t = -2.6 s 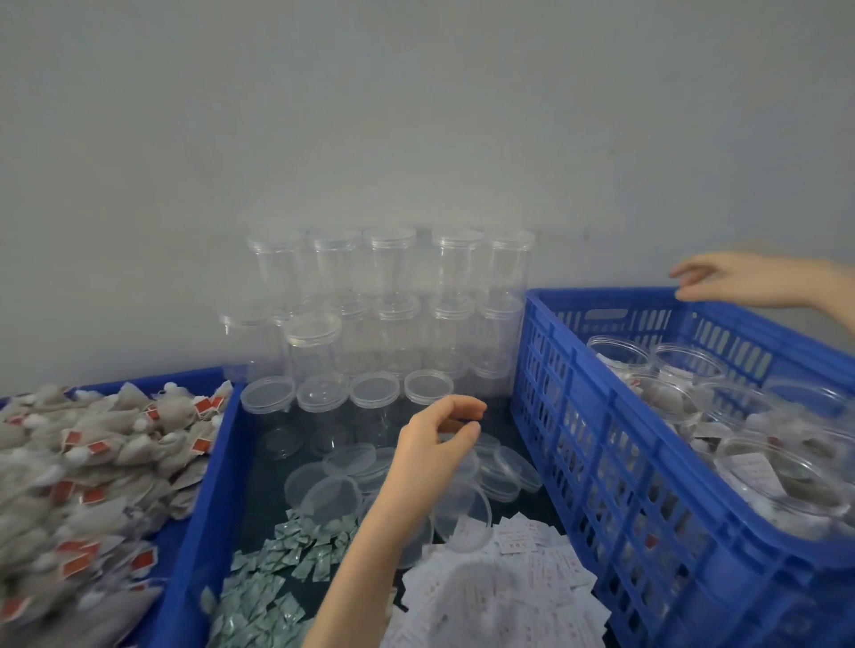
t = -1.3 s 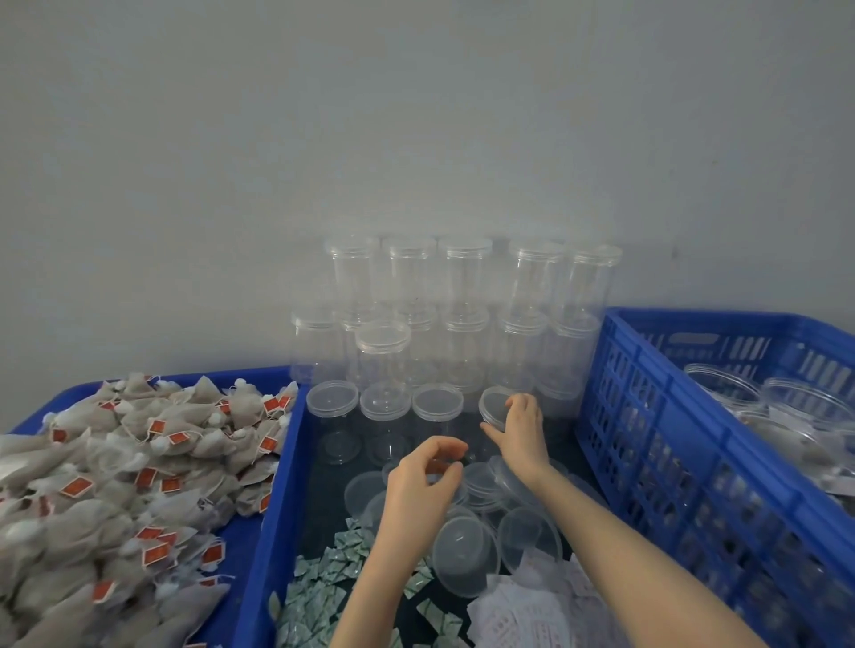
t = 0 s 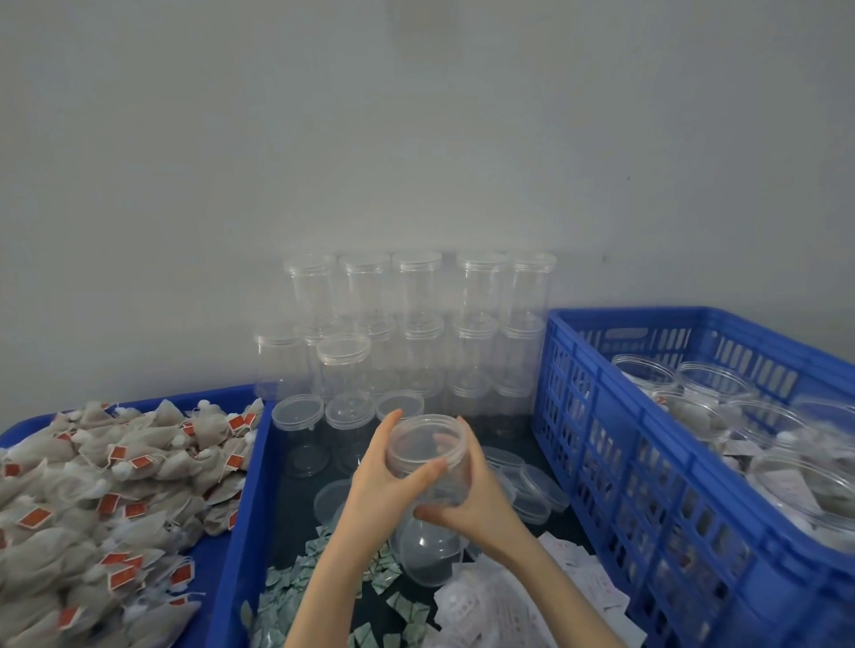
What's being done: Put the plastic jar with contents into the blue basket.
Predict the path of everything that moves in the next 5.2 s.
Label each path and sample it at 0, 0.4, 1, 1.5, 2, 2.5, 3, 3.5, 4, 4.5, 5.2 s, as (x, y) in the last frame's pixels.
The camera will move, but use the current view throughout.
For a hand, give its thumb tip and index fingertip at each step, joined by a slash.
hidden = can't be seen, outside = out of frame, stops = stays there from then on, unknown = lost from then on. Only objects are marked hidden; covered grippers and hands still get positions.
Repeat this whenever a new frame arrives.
clear plastic jar: (432, 477) (436, 495) (434, 525) (452, 526) (487, 510) (511, 496) (478, 496) (303, 549) (282, 563) (261, 579) (260, 562)
clear plastic lid: (426, 440) (433, 459) (429, 490) (451, 484) (486, 476) (427, 441) (420, 480) (401, 490) stops
white cloth bag: hidden hidden hidden hidden hidden hidden hidden (165, 611) (168, 543) (264, 534) (273, 598)
left hand: (447, 462)/(402, 404) (460, 482)/(433, 410) (448, 527)/(446, 439) (481, 499)/(449, 421) (503, 526)/(497, 434) (451, 448)/(404, 418) (429, 483)/(416, 457) (187, 609)/(180, 588) (175, 535)/(177, 533) (263, 535)/(270, 509) (91, 566)/(99, 551)
right hand: (402, 519)/(442, 421) (406, 527)/(422, 453) (396, 557)/(429, 465) (418, 549)/(462, 460) (448, 535)/(499, 462) (469, 527)/(527, 463) (433, 535)/(490, 460) (264, 611)/(321, 497) (245, 628)/(298, 509) (220, 639)/(275, 511) (225, 627)/(275, 505)

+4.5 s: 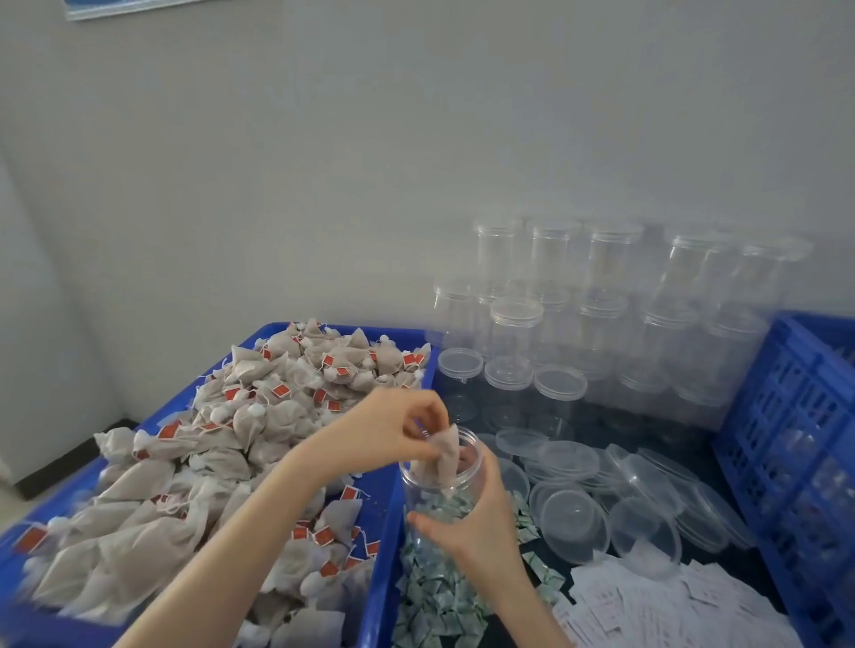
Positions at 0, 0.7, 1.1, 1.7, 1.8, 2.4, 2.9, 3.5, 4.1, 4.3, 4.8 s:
clear plastic jar: (442, 486) (441, 473) (440, 470) (435, 476) (434, 472) (443, 469) (440, 472) (445, 472) (437, 475) (451, 475) (461, 471)
white cloth bag: (445, 452) (443, 507) (442, 503) hidden hidden hidden hidden hidden hidden hidden hidden
white cloth bag: hidden hidden (306, 437) (446, 454) (447, 491) (455, 491) (451, 494) hidden hidden hidden hidden
white cloth bag: hidden hidden hidden hidden hidden (338, 471) (437, 441) (441, 493) (433, 493) hidden hidden
white cloth bag: hidden hidden hidden hidden hidden hidden hidden (304, 437) (427, 404) (451, 455) (462, 480)
left hand: (444, 453)/(453, 433) (310, 436)/(314, 427) (309, 421)/(307, 418) (435, 442)/(460, 437) (430, 426)/(454, 420) (343, 463)/(335, 465) (434, 431)/(445, 426) (302, 440)/(302, 423) (430, 380)/(449, 377) (464, 433)/(482, 433) (365, 509)/(372, 484)
right hand: (401, 521)/(451, 438) (405, 513)/(452, 433) (405, 509)/(450, 431) (402, 506)/(439, 430) (400, 507)/(442, 428) (407, 509)/(451, 434) (404, 508)/(446, 430) (410, 505)/(456, 429) (402, 506)/(448, 431) (414, 503)/(456, 427) (426, 511)/(470, 431)

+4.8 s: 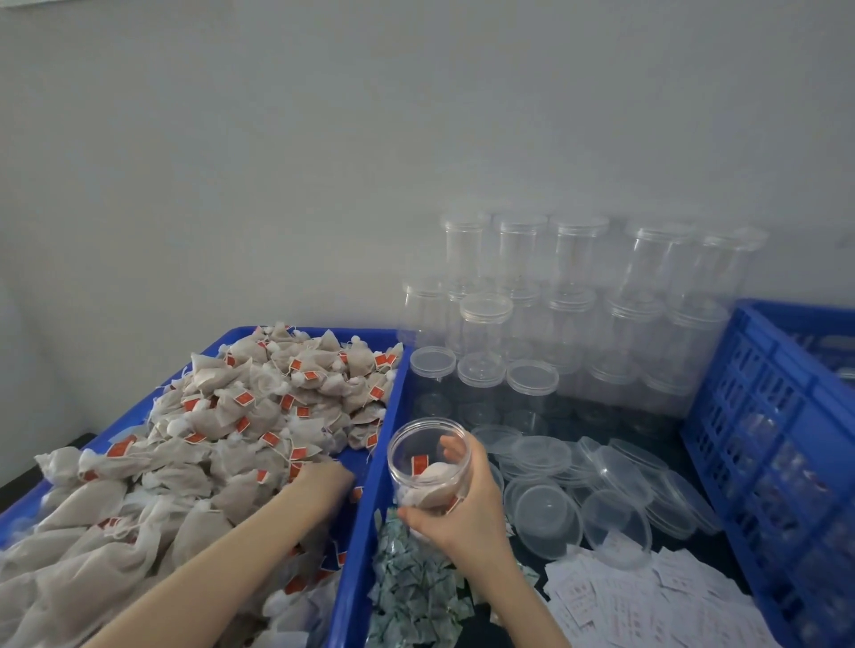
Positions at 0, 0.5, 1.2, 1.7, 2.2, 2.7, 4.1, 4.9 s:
clear plastic jar: (430, 474) (439, 472) (450, 478) (451, 484) (452, 491) (472, 484) (514, 503) (576, 503)
white cloth bag: hidden (365, 399) (451, 459) (451, 470) (456, 481) (469, 479) (514, 494) (574, 501)
small green packet: hidden hidden hidden hidden hidden hidden (506, 463) (565, 495)
left hand: (337, 517)/(345, 490) (375, 406)/(378, 381) (460, 449)/(455, 432) (468, 437)/(479, 435) (466, 466)/(476, 476) (456, 404)/(472, 418) (513, 472)/(515, 461) (528, 409)/(534, 413)
right hand: (394, 519)/(439, 433) (405, 511)/(453, 430) (411, 508)/(459, 428) (409, 514)/(461, 431) (412, 524)/(458, 440) (435, 519)/(479, 442) (469, 526)/(519, 454) (533, 544)/(582, 463)

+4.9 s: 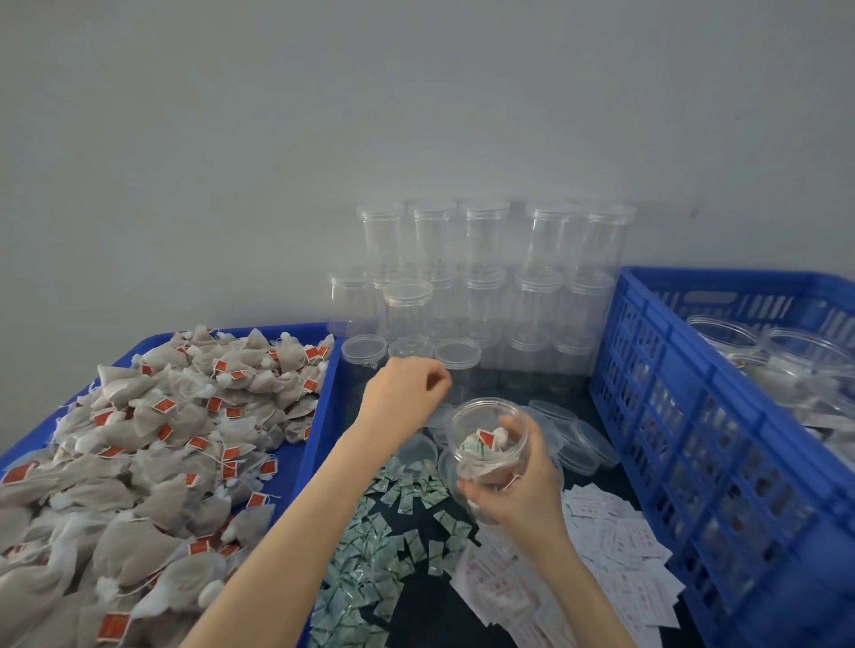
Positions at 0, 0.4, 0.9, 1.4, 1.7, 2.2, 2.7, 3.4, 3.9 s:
clear plastic jar: (488, 453) (555, 443) (563, 450) (575, 452) (565, 456) (557, 458) (554, 452) (560, 404) (641, 267)
white cloth bag: (486, 452) (550, 443) (557, 448) (569, 451) (558, 453) (559, 457) hidden hidden hidden
small green packet: (478, 448) (540, 439) (544, 443) (554, 448) (544, 450) hidden hidden hidden hidden
white paper label: hidden hidden hidden (498, 437) (550, 400) (537, 451) (549, 442) (545, 378) (639, 247)
left hand: (444, 378)/(451, 381) (529, 525)/(520, 513) (535, 526)/(533, 514) (495, 432)/(495, 425) (543, 384)/(543, 383) (548, 424)/(553, 409) (561, 436)/(558, 425) (562, 401)/(534, 337) (547, 395)/(564, 377)
right hand: (452, 493)/(493, 419) (512, 477)/(560, 409) (519, 481)/(569, 417) (526, 485)/(578, 422) (519, 489)/(566, 424) (511, 494)/(555, 425) (512, 485)/(558, 415) (520, 381)/(556, 324) (620, 214)/(656, 205)

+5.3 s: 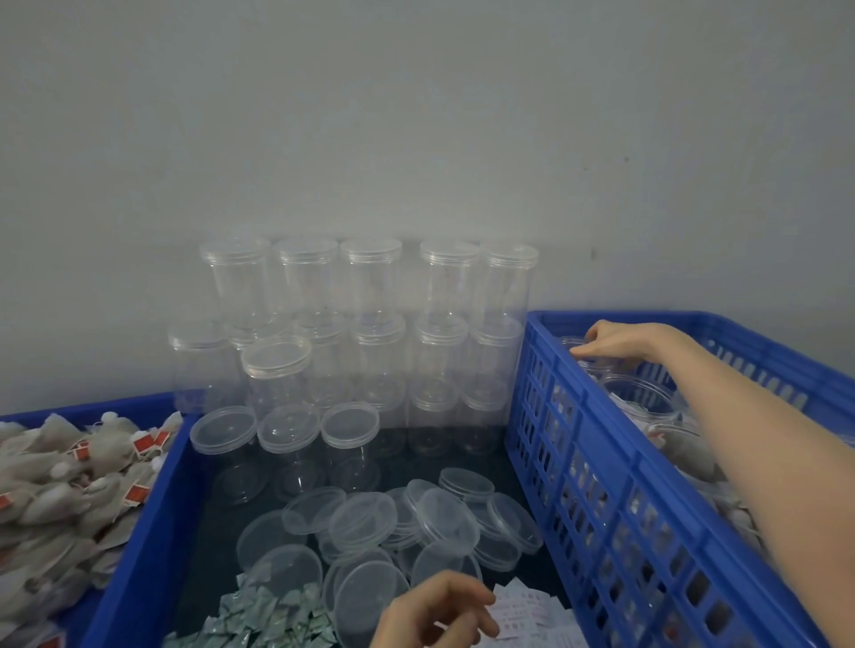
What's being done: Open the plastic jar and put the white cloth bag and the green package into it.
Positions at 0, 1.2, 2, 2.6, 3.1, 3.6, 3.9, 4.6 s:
clear plastic jar: (283, 393) (283, 393) (285, 394) (315, 423) (311, 517) (329, 543) (315, 568) (329, 591)
clear plastic lid: (277, 355) (277, 355) (281, 355) (314, 374) (304, 456) (323, 480) (304, 514) (317, 534)
left hand: (478, 611)/(505, 604) (380, 464)/(400, 456) (315, 376)/(238, 333) (327, 415)/(292, 339) (334, 496)/(345, 410) (362, 517)/(301, 409) (328, 557)/(312, 425) (349, 594)/(320, 458)
right hand: (560, 355)/(584, 353) (490, 312)/(491, 268) (342, 421)/(341, 389) (285, 468)/(340, 365) (285, 575)/(298, 467) (261, 588)/(329, 470) (254, 629)/(317, 500) outside/(334, 518)

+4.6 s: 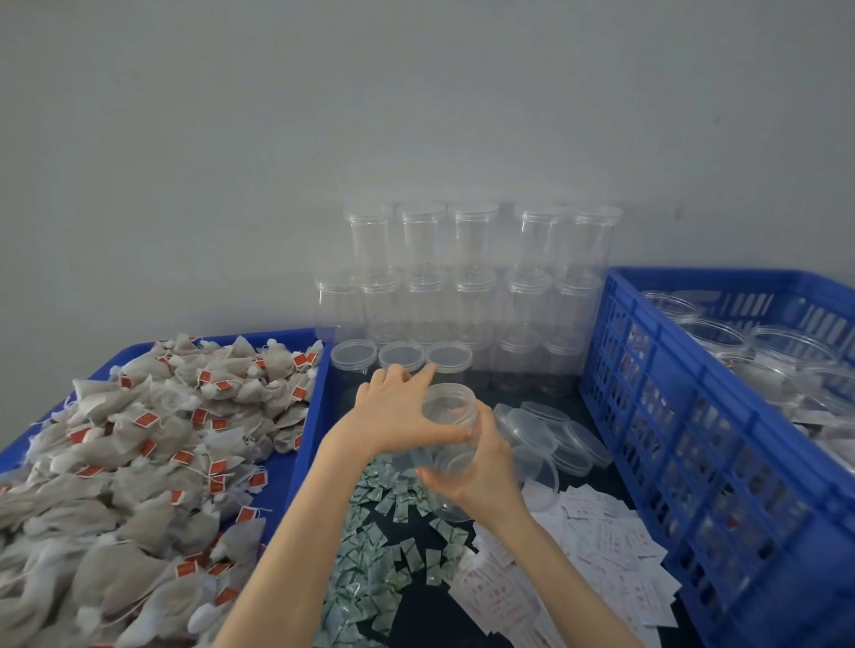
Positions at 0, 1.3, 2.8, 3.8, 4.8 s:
clear plastic jar: (450, 449) (452, 453) (467, 436) (497, 429) (326, 456)
clear plastic lid: (448, 402) (452, 409) (472, 389) (437, 422) (404, 440)
left hand: (474, 435)/(444, 359) (485, 404)/(438, 376) (512, 400)/(479, 354) (451, 445)/(415, 398) (237, 462)/(231, 451)
right hand: (411, 473)/(453, 402) (415, 466)/(473, 400) (434, 448)/(492, 392) (458, 460)/(511, 399) (299, 507)/(340, 413)

